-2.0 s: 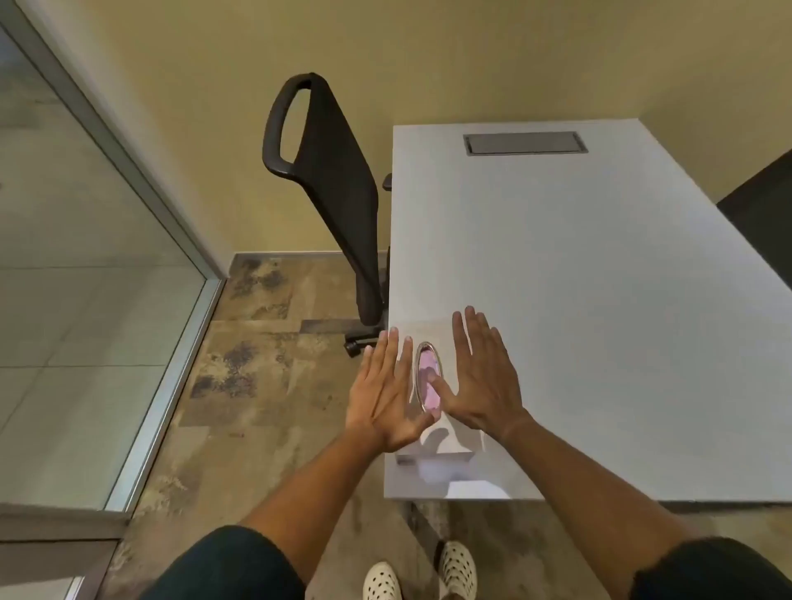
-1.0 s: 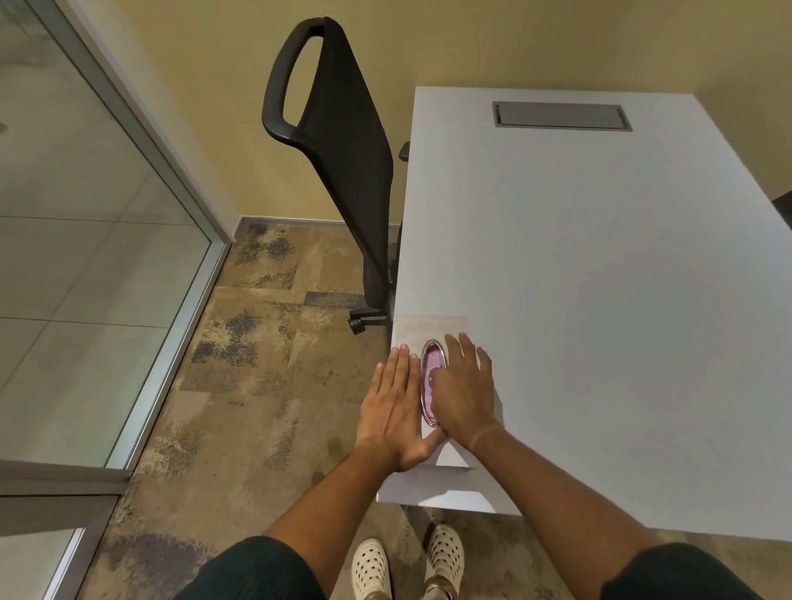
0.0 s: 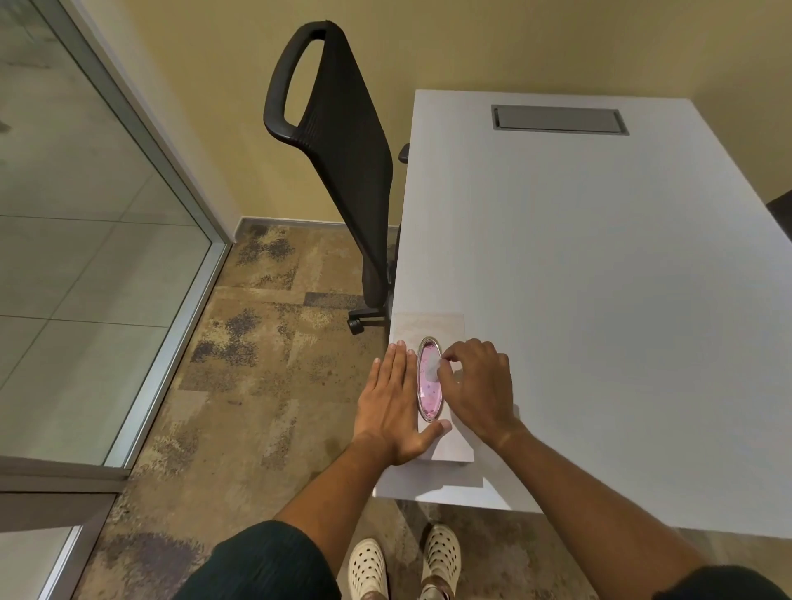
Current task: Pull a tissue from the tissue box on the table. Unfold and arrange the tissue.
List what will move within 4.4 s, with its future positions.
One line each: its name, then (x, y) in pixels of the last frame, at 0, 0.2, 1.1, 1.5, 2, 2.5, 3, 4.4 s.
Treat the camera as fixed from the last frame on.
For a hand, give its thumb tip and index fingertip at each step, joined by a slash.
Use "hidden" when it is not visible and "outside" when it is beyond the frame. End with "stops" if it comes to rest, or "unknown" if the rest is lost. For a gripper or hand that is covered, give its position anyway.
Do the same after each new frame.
white tissue: (432, 366) (436, 366) (449, 328) (441, 320) (433, 291) (445, 283) (431, 276) (450, 279)
left hand: (452, 414)/(415, 349) (451, 416)/(413, 350) (446, 344)/(434, 306) (434, 293)/(434, 305) (426, 278)/(414, 283) (423, 272)/(414, 269) (426, 262)/(425, 264) (383, 294)/(388, 301)
right hand: (439, 361)/(446, 358) (450, 354)/(454, 353) (470, 303)/(463, 303) (472, 286)/(448, 306) (448, 291)/(448, 285) (471, 274)/(476, 270) (415, 306)/(418, 277) (502, 254)/(496, 250)

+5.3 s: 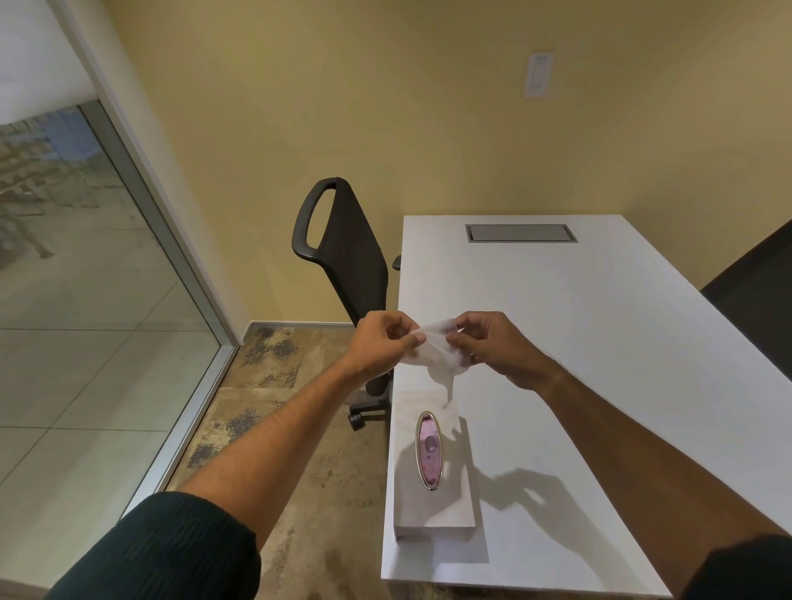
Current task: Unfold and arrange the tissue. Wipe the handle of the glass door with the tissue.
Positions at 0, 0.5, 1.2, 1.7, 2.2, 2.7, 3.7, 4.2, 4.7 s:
white tissue: (438, 351) (426, 353) (450, 359) (447, 361) (448, 342) (451, 356) (410, 336) (314, 361) outside
left hand: (424, 334)/(421, 338) (405, 316)/(400, 321) (421, 335)/(413, 353) (432, 346)/(430, 355) (391, 340)/(398, 346) (391, 341)/(400, 349) (390, 337)/(376, 342) (268, 396)/(237, 372) outside
right hand: (445, 335)/(440, 331) (443, 365)/(445, 367) (448, 331)/(445, 337) (446, 337)/(442, 338) (483, 330)/(478, 329) (481, 336)/(475, 340) (420, 352)/(415, 326) (325, 394)/(309, 359) outside

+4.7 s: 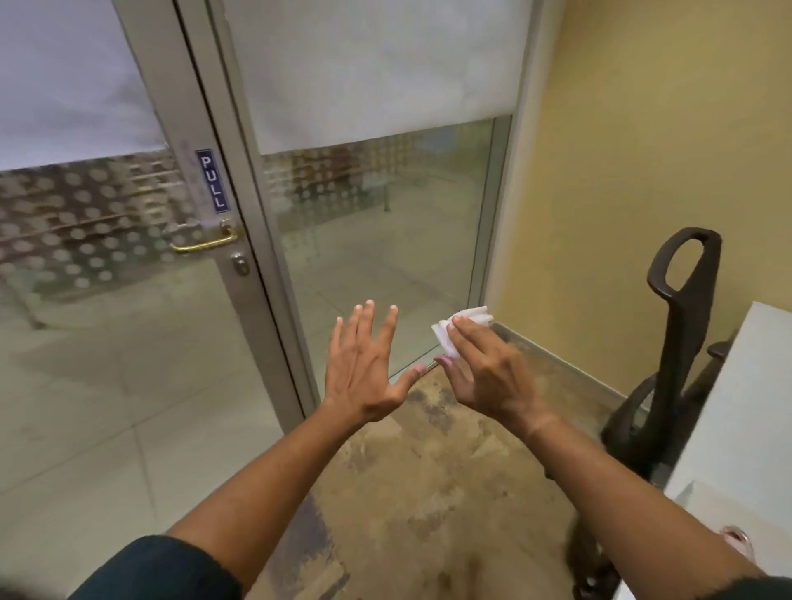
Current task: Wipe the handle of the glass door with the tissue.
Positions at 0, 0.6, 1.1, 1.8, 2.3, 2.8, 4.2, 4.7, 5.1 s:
white tissue: (457, 329) (256, 287) (209, 242) (180, 239) (167, 248) (186, 250) (226, 236) (231, 231) (233, 234)
left hand: (423, 361)/(391, 306) (220, 331)/(184, 288) (183, 271)/(141, 236) (148, 237)/(123, 200) (150, 228)/(121, 191) (153, 217)/(119, 180) stops
right hand: (449, 354)/(457, 328) (255, 303)/(254, 284) (205, 252)/(204, 237) (171, 250)/(171, 236) (168, 249)/(176, 248) (190, 272)/(177, 248) (235, 244)/(224, 232) (233, 237)/(223, 225) (234, 238)/(236, 230)

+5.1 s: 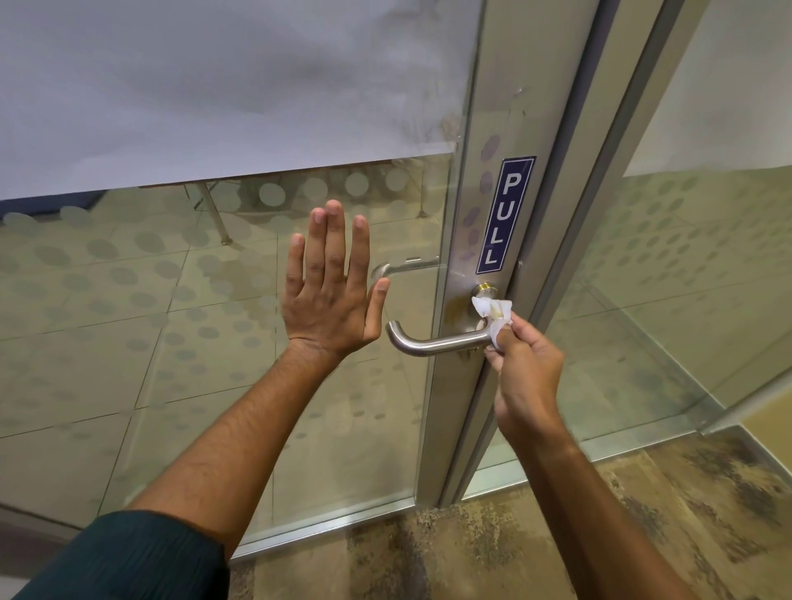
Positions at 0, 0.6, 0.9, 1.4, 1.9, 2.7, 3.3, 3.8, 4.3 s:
white tissue: (493, 315) (429, 349) (403, 337) (496, 363) (493, 299) (472, 295) (479, 292) (482, 294) (499, 290)
left hand: (380, 270)/(352, 213) (378, 269)/(346, 209) (377, 269)/(348, 209) (379, 270)/(346, 205) (391, 265)/(350, 196) (400, 263)/(355, 199) (404, 265)/(358, 200) stops
right hand: (494, 328)/(499, 308) (403, 369)/(416, 340) (384, 363)/(391, 329) (498, 366)/(502, 349) (514, 302)/(511, 281) (484, 309)/(474, 289) (485, 309)/(477, 287) (494, 299)/(491, 283) (493, 318)/(503, 291)

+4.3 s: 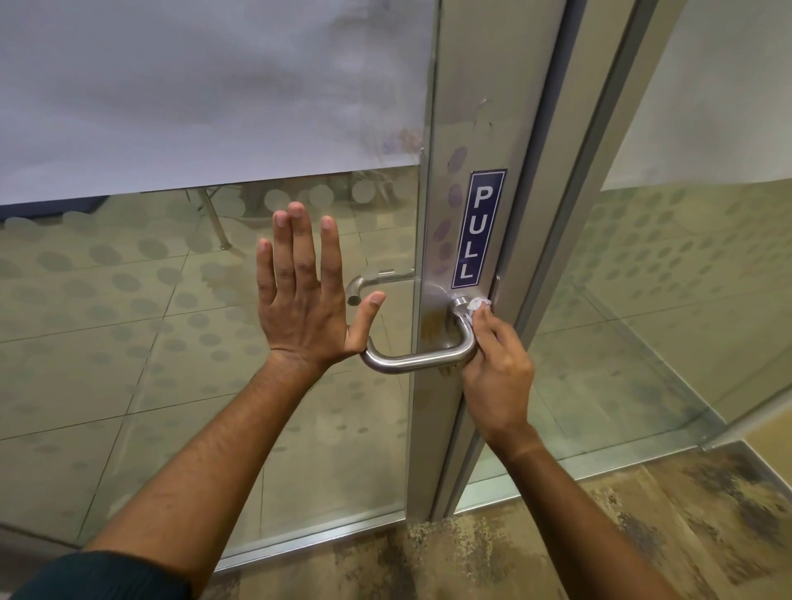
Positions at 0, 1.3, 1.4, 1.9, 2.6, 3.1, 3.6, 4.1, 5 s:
white tissue: (478, 306) (480, 310) (480, 317) (435, 343) (412, 328) (411, 329) (410, 331) (418, 325) (482, 327)
right hand: (471, 334)/(481, 306) (476, 330)/(477, 312) (470, 331)/(475, 316) (429, 378)/(432, 355) (399, 363)/(428, 310) (398, 369)/(425, 316) (400, 370)/(426, 316) (417, 369)/(422, 318) (480, 327)/(487, 311)

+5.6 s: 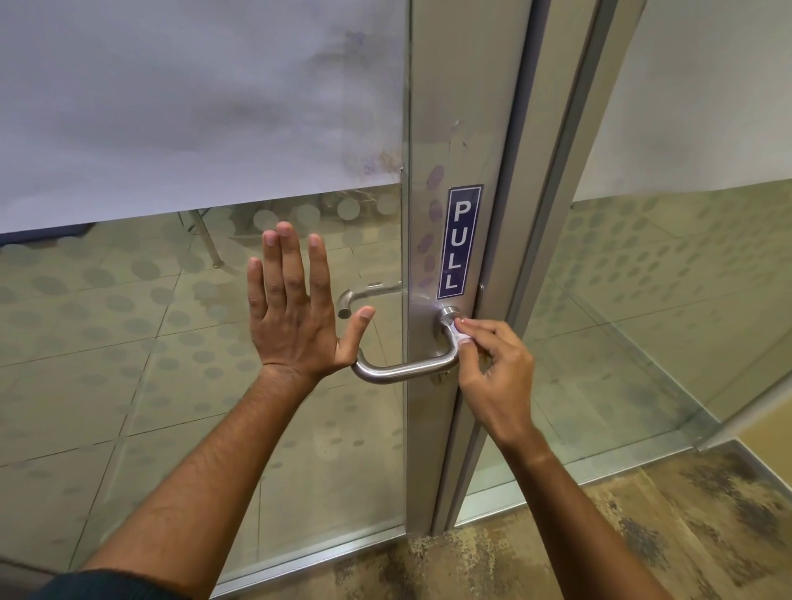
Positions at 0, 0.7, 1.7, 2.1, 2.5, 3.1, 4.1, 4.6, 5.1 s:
white tissue: (462, 334) (465, 330) (461, 318) (465, 329) (465, 314) (431, 347) (421, 348) (428, 352) (463, 324)
right hand: (466, 336)/(458, 319) (458, 333)/(462, 330) (463, 325)/(469, 306) (462, 336)/(472, 319) (464, 318)/(478, 297) (432, 350)/(440, 341) (400, 391)/(409, 353) (424, 394)/(420, 360) (459, 334)/(471, 312)

